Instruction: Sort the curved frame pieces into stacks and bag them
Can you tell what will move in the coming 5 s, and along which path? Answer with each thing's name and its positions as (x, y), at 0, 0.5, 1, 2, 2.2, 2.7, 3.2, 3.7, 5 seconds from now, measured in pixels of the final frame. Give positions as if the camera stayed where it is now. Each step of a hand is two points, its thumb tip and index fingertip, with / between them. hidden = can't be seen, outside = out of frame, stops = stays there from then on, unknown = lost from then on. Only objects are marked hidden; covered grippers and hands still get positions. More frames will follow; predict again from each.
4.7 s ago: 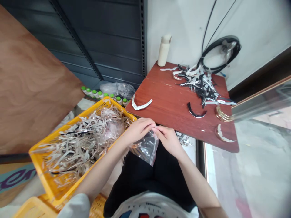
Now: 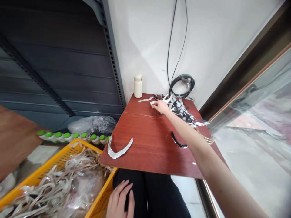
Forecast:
cream curved frame piece: (152, 104) (151, 107) (162, 189) (226, 164) (217, 163) (220, 166) (219, 164) (244, 163) (228, 169)
left hand: (131, 194)/(131, 185) (130, 194)/(131, 184) (150, 188)/(153, 174) (178, 198)/(180, 193) (156, 186)/(155, 177) (167, 192)/(169, 182) (220, 183)/(220, 170) (231, 173)/(229, 165) (226, 191)/(229, 182)
right hand: (153, 105)/(154, 106) (153, 108)/(152, 109) (170, 187)/(166, 184) (222, 170)/(216, 165) (213, 166)/(208, 159) (212, 168)/(211, 161) (216, 160)/(214, 163) (235, 162)/(230, 166) (221, 167)/(218, 169)

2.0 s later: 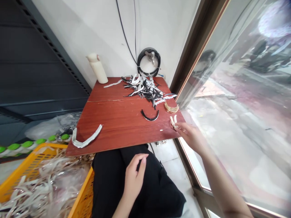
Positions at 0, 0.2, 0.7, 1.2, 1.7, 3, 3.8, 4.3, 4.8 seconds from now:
cream curved frame piece: (173, 123) (172, 125) (172, 126) (174, 125) (183, 118) (177, 126) hidden hidden hidden
left hand: (144, 160)/(147, 156) (127, 158)/(127, 152) (135, 159)/(137, 152) (177, 139)/(177, 130) (182, 129)/(181, 124) (180, 143)/(183, 136) (168, 152)/(169, 153) unknown
right hand: (177, 129)/(174, 127) (173, 129)/(171, 125) (172, 130)/(172, 125) (176, 124)/(176, 126) (184, 121)/(183, 124) (179, 128)/(177, 130) (143, 88)/(143, 87) (136, 79)/(135, 81) (136, 80)/(134, 81)

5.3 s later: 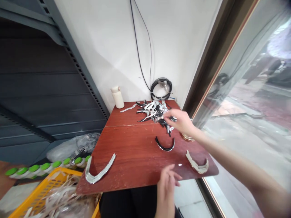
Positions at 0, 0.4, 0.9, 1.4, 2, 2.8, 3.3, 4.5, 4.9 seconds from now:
cream curved frame piece: (164, 116) (188, 180) (205, 155) (200, 165) hidden hidden hidden hidden hidden
white curved frame piece: hidden hidden hidden hidden hidden (155, 99) (165, 151) (146, 172) (145, 173)
cream curved frame piece: hidden hidden hidden hidden hidden hidden hidden (148, 106) (153, 97)
left hand: (170, 175)/(175, 169) (184, 173)/(185, 184) (202, 173)/(197, 167) (203, 172)/(197, 161) (205, 201)/(207, 202) (196, 210)/(193, 204) (186, 191)/(189, 181) (140, 177)/(143, 175) (141, 176)/(144, 176)
right hand: (165, 118)/(163, 119) (200, 196)/(195, 186) (209, 158)/(206, 157) (202, 162)/(200, 160) (178, 118)/(175, 117) (157, 104)/(158, 103) (167, 144)/(167, 137) (149, 110)/(149, 109) (153, 95)/(153, 97)

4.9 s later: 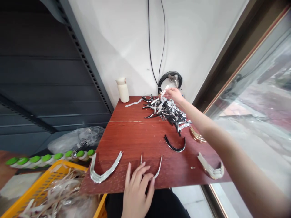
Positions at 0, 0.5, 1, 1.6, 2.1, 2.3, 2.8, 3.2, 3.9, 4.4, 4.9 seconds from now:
white curved frame piece: (156, 175) (156, 173) (156, 171) (156, 171) (156, 171) (156, 172) (156, 174) (156, 174) (156, 174) (156, 177) (152, 180)
cream curved frame piece: (164, 92) (205, 128) (214, 162) (213, 165) (214, 166) (214, 166) hidden hidden hidden hidden hidden
white curved frame piece: hidden hidden hidden hidden hidden hidden hidden hidden (154, 96) (164, 138) (153, 162)
left hand: (152, 179)/(155, 178) (152, 178)/(153, 176) (152, 176)/(153, 172) (153, 176)/(153, 173) (152, 177)/(153, 173) (152, 177)/(153, 174) (151, 179)/(153, 175) (151, 178)/(153, 176) (150, 177)/(153, 178) (152, 177)/(149, 170) (155, 177)/(142, 165)
right hand: (164, 89)/(163, 92) (204, 133)/(208, 133) (208, 154)/(211, 159) (220, 166)/(218, 168) (219, 160)/(217, 162) (210, 152)/(207, 152) (182, 126)/(179, 127) (172, 107)/(170, 107) (159, 98)/(159, 99) (159, 131)/(164, 131) (139, 153)/(144, 156)

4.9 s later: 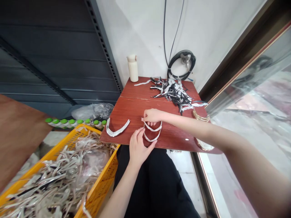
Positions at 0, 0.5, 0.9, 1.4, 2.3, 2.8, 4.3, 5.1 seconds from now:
white curved frame piece: (153, 130) (150, 137) (153, 135) (152, 136) (154, 137) (149, 141) (152, 137) (152, 138)
silver-white curved frame piece: hidden hidden hidden (160, 86) (141, 112) (117, 122) (116, 131) (116, 131)
black curved frame piece: hidden hidden hidden hidden (153, 91) (153, 91) (153, 90) (175, 116)
left hand: (153, 140)/(144, 129) (153, 139)/(146, 129) (151, 139)/(150, 136) (149, 138)/(151, 137) (150, 141)/(152, 139) (115, 145)/(113, 139) (150, 146)/(153, 138) (149, 144)/(150, 139)
right hand: (143, 121)/(146, 125) (149, 134)/(147, 135) (160, 95)/(160, 96) (162, 88)/(161, 90) (144, 113)/(148, 111) (118, 120)/(119, 122) (156, 91)/(155, 94) (179, 118)/(177, 120)

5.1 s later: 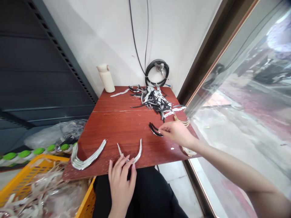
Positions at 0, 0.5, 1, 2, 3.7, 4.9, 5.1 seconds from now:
black curved frame piece: (156, 129) (155, 132) (155, 132) (154, 132) (160, 136) stops
white wavy frame piece: (177, 109) (177, 109) (177, 109) (177, 109) (177, 109) (172, 109) (168, 108)
right hand: (161, 129)/(159, 132) (158, 138)/(159, 137) stops

